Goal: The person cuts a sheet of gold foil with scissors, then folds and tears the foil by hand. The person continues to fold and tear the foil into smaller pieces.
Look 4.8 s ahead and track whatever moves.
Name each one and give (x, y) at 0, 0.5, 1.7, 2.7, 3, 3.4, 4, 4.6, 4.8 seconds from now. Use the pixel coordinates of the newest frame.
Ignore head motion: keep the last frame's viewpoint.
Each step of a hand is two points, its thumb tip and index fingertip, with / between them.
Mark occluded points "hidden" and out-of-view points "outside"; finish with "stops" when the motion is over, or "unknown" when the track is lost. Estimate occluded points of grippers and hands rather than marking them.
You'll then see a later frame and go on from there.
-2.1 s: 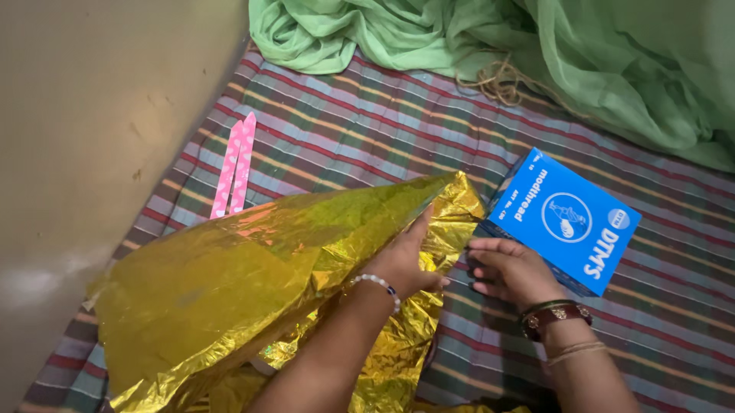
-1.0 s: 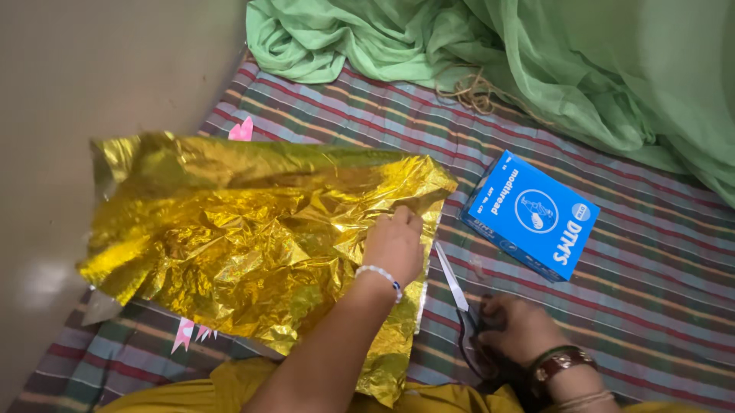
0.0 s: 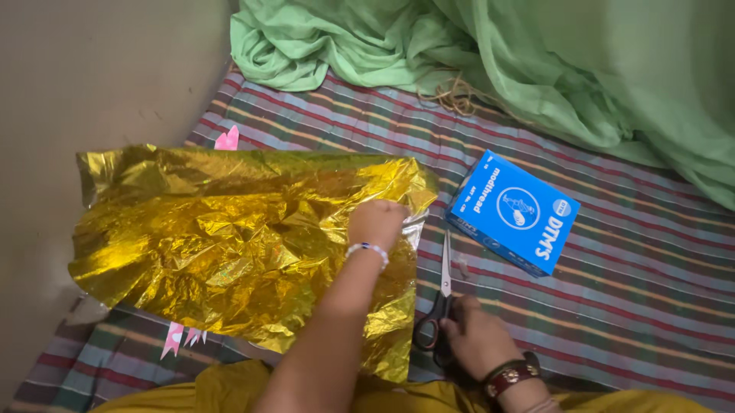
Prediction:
gold foil sheet: (253, 247) (272, 253) (277, 267) (268, 281) (273, 283) (279, 262) (275, 268) (273, 273) (283, 266)
black-handled scissors: (444, 298) (459, 297) (446, 261) (419, 297) (418, 291) (413, 273) (408, 271) (403, 267) (403, 264)
left hand: (408, 209)/(406, 212) (392, 214)/(397, 217) (402, 213)/(405, 216) (411, 206)/(408, 209) (407, 208)/(403, 211) (404, 206)/(403, 211) (394, 201)/(392, 207) (386, 195)/(394, 197) (385, 198)/(386, 205)
right hand: (440, 321)/(459, 302) (456, 324)/(469, 301) (410, 278)/(422, 258) (417, 338)/(409, 323) (409, 323)/(400, 307) (416, 299)/(395, 291) (409, 295)/(391, 292) (411, 288)/(391, 292) (414, 283)/(390, 290)

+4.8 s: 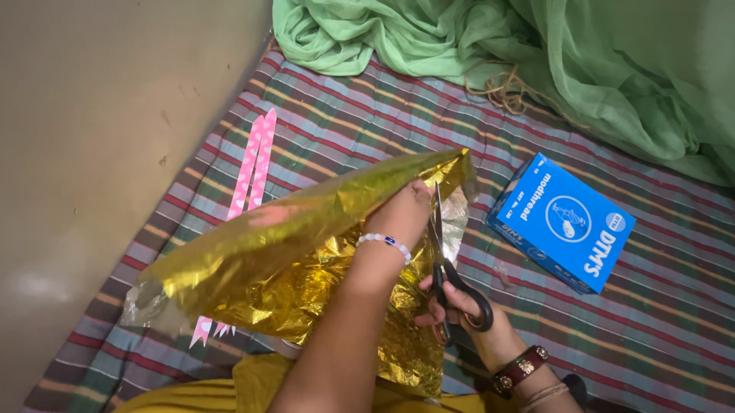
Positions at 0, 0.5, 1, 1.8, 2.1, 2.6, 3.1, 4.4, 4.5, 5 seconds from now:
gold foil sheet: (316, 252) (260, 198) (265, 216) (276, 190) (270, 185) (275, 185) (299, 193) (310, 202) (309, 202) (289, 179)
black-handled scissors: (440, 260) (444, 255) (441, 255) (446, 247) (444, 246) (447, 243) (454, 244) (469, 288) (479, 295) (479, 295)
left hand: (425, 192)/(424, 199) (431, 185)/(421, 192) (423, 186)/(421, 191) (435, 180)/(432, 186) (435, 180)/(433, 185) (440, 180)/(438, 185) (447, 181)/(446, 185) (457, 212)/(466, 208) (460, 217)/(467, 214) (470, 227)/(466, 213)
right hand: (451, 281)/(423, 286) (451, 277)/(423, 282) (449, 276)/(423, 283) (458, 263)/(427, 274) (452, 263)/(428, 274) (450, 261)/(429, 273) (448, 265)/(433, 267) (480, 311)/(481, 307) (485, 295)/(491, 292) (501, 257)/(497, 257)

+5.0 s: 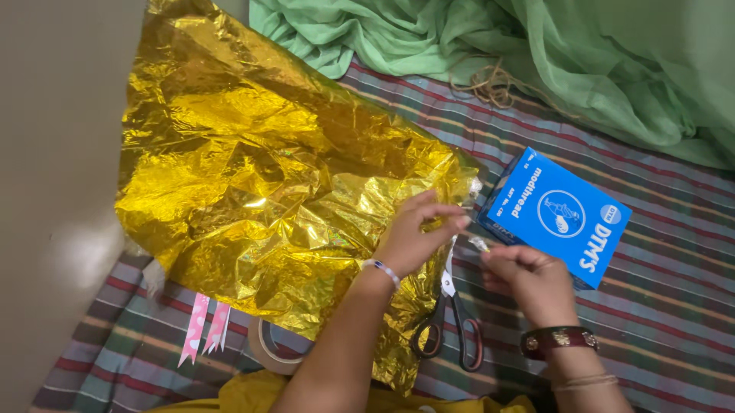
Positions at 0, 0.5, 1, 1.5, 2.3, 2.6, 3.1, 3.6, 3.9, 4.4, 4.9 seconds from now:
gold foil sheet: (276, 189) (273, 186) (270, 204) (247, 194) (284, 242) (274, 236) (260, 269) (247, 282) (249, 270) (260, 271) (253, 264)
left hand: (460, 229)/(456, 214) (460, 249)/(443, 197) (456, 236)/(444, 200) (453, 234)/(440, 204) (423, 255)/(442, 215) (439, 279)/(415, 226) (438, 239)/(440, 226) (423, 231)/(430, 235) (450, 248)/(445, 240) (446, 237)/(450, 256) (446, 238)/(450, 246)
right hand: (494, 257)/(491, 257) (493, 278)/(495, 282) (506, 285)/(517, 279) (487, 229)/(477, 230) (491, 232)/(485, 231) (478, 234)/(477, 232) (479, 254)/(480, 222) (489, 249)/(474, 250) (491, 248)/(473, 246) (467, 257)/(453, 253) (483, 235)/(462, 238)

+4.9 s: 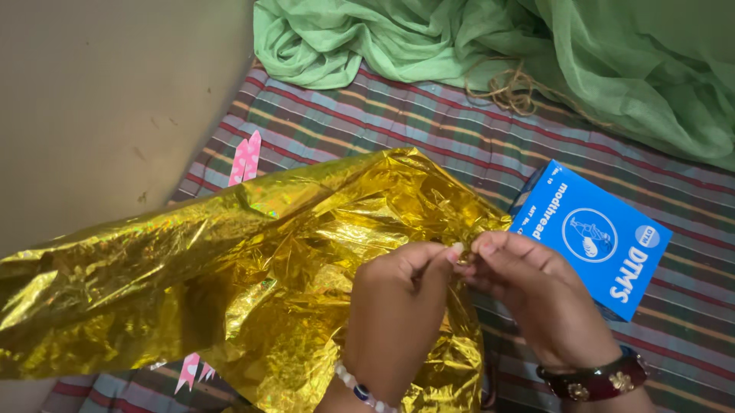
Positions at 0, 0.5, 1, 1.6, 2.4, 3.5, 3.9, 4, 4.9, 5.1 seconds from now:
gold foil sheet: (270, 275) (266, 277) (271, 256) (281, 217) (271, 201) (282, 207) (307, 160) (318, 148) (331, 200) (366, 155)
left hand: (452, 252)/(457, 259) (455, 246)/(460, 262) (450, 246)/(465, 258) (464, 246)/(475, 254) (461, 239)/(472, 239) (472, 243)/(467, 229) (485, 252)/(460, 214) (484, 258)/(458, 218) (541, 280)/(517, 216) (561, 274)/(539, 229)
right hand: (493, 246)/(472, 249) (472, 260)/(466, 253) (481, 248)/(470, 249) (497, 249)/(481, 248) (472, 254)/(486, 231) (537, 221)/(523, 219) (548, 230)/(517, 207) (556, 225)/(524, 203) (585, 233)/(612, 225) (592, 253)/(635, 245)

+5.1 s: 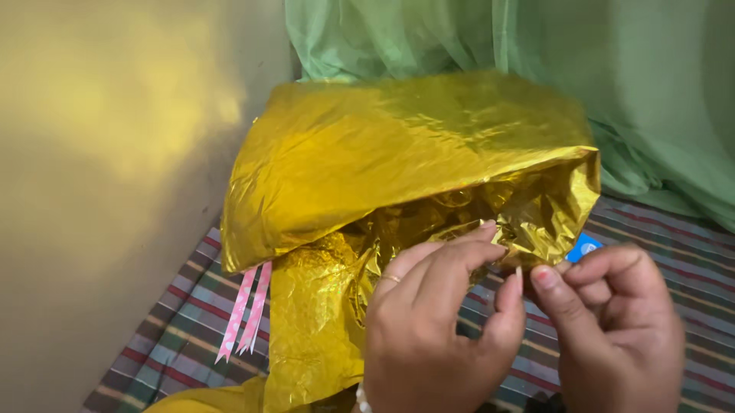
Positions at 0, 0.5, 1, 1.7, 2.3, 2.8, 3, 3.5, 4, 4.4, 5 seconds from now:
gold foil sheet: (379, 201) (309, 195) (291, 304) (289, 303) (307, 306) (306, 298) (294, 298) (295, 315) (303, 316) (291, 323) (289, 325)
left hand: (512, 278)/(493, 244) (502, 273)/(495, 259) (480, 279)/(466, 260) (490, 266)/(458, 277) (440, 258)/(451, 256) (445, 265)/(457, 270) (461, 272)/(465, 281) (430, 262)/(451, 265) (404, 266)/(425, 244) (442, 285)/(415, 220) (380, 270)/(386, 244)
right hand: (549, 281)/(578, 274) (527, 280)/(555, 281) (515, 274)/(543, 273) (508, 277)/(532, 271) (518, 259)/(519, 247) (492, 268)/(488, 236) (489, 261)/(480, 245) (456, 248)/(446, 225) (453, 271)/(445, 260) (462, 267)/(449, 265) (497, 265)/(486, 261)

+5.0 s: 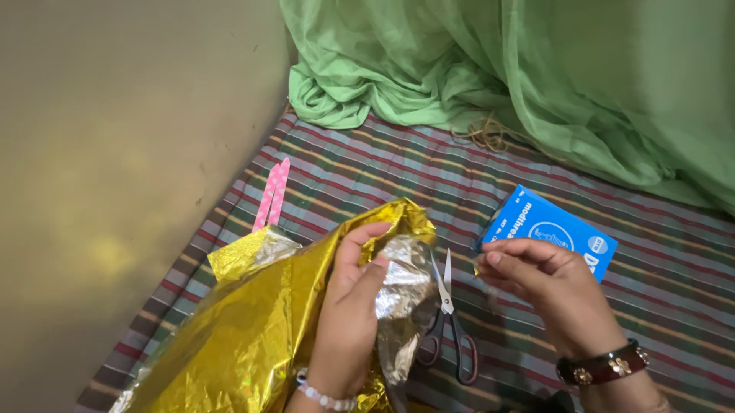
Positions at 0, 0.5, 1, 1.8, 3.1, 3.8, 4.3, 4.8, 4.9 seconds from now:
gold foil sheet: (287, 321) (268, 325) (278, 328) (314, 318) (320, 315) (329, 321) (337, 323) (330, 325) (330, 324)
left hand: (382, 263)/(388, 235) (375, 259)/(389, 252) (384, 266)/(390, 237) (387, 269)/(421, 244) (455, 289)/(427, 236) (410, 284)/(416, 242) (366, 271)/(394, 235) (362, 267)/(388, 234) (360, 266)/(377, 241)
right hand: (505, 255)/(493, 250) (491, 302)/(496, 299) (492, 306)/(512, 315) (495, 285)/(502, 289) (473, 279)/(474, 270) (527, 253)/(524, 256) (495, 288)/(502, 283) stops

